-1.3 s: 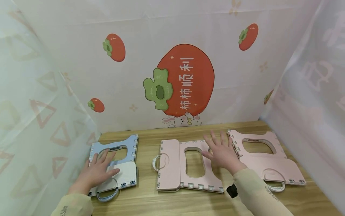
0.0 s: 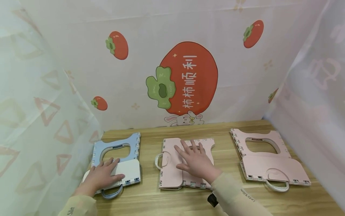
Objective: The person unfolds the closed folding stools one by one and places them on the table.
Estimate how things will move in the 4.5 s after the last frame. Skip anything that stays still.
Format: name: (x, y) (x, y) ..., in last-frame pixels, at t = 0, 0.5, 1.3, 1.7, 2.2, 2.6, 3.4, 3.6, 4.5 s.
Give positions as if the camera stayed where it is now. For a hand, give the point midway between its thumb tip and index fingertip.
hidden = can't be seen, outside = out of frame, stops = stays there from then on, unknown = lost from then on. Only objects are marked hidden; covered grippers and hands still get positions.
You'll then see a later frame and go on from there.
left hand: (119, 168) (120, 167) (122, 167) (123, 166) (124, 166) (125, 166) (126, 166) (125, 166) (100, 176)
right hand: (174, 157) (166, 163) (156, 171) (151, 175) (146, 182) (143, 186) (136, 194) stops

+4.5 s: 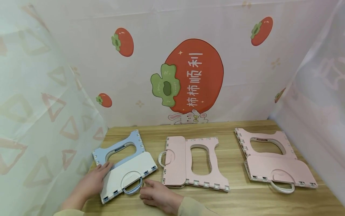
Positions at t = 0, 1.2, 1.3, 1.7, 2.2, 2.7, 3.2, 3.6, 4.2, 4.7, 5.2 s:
blue and white folding stool: (124, 161) (125, 161) (124, 161) (125, 161) (126, 160) (126, 159) (127, 157) (132, 155) (135, 153) (140, 153) (141, 153)
left hand: (104, 172) (103, 174) (104, 174) (106, 180) (107, 180) (107, 179) (108, 174) (115, 171) (117, 169) (121, 169) (122, 168)
right hand: (139, 189) (142, 182) (142, 181) (146, 177) (146, 174) (146, 169) (148, 163) (155, 157) (160, 152) (164, 151) (165, 151)

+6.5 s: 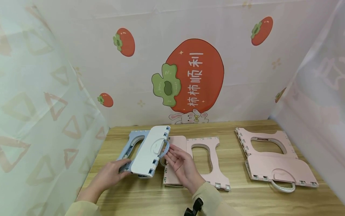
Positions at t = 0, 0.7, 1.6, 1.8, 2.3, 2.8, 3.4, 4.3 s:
blue and white folding stool: (144, 151) (145, 149) (147, 147) (147, 146) stops
left hand: (128, 168) (128, 167) (132, 167) (132, 166) (132, 165) (132, 165) (133, 164) (135, 163)
right hand: (169, 149) (169, 144) (170, 140) (169, 139) (168, 137) (167, 137) (165, 135) (164, 132)

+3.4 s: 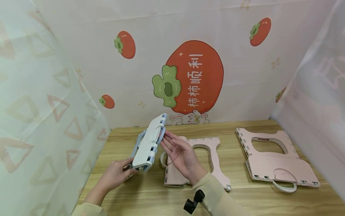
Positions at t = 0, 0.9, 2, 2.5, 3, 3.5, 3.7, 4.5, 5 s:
left hand: (134, 165) (136, 164) (136, 162) (138, 162) (138, 162) (138, 161) stops
right hand: (166, 136) (164, 133) (160, 130) (159, 130) (158, 129) (157, 129) (157, 129) (154, 130) (157, 136)

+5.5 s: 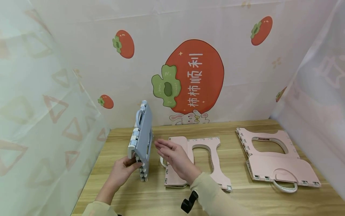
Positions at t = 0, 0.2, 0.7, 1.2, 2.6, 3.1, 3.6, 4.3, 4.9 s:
left hand: (138, 160) (138, 160) (139, 161) (139, 160) (139, 160) (139, 161) (139, 161) (134, 162) (131, 163)
right hand: (156, 145) (153, 150) (147, 158) (144, 160) (141, 164) (143, 164) stops

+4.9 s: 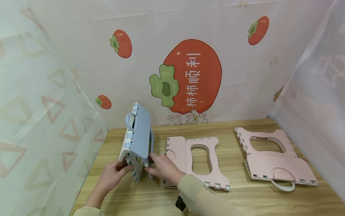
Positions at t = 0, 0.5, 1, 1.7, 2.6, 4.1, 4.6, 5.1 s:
blue and white folding stool: (137, 142) (137, 142) (137, 142) (135, 143) (134, 143) (131, 144) stops
left hand: (129, 163) (127, 163) (126, 163) (124, 163) (121, 163) (116, 163) (114, 163) (113, 164)

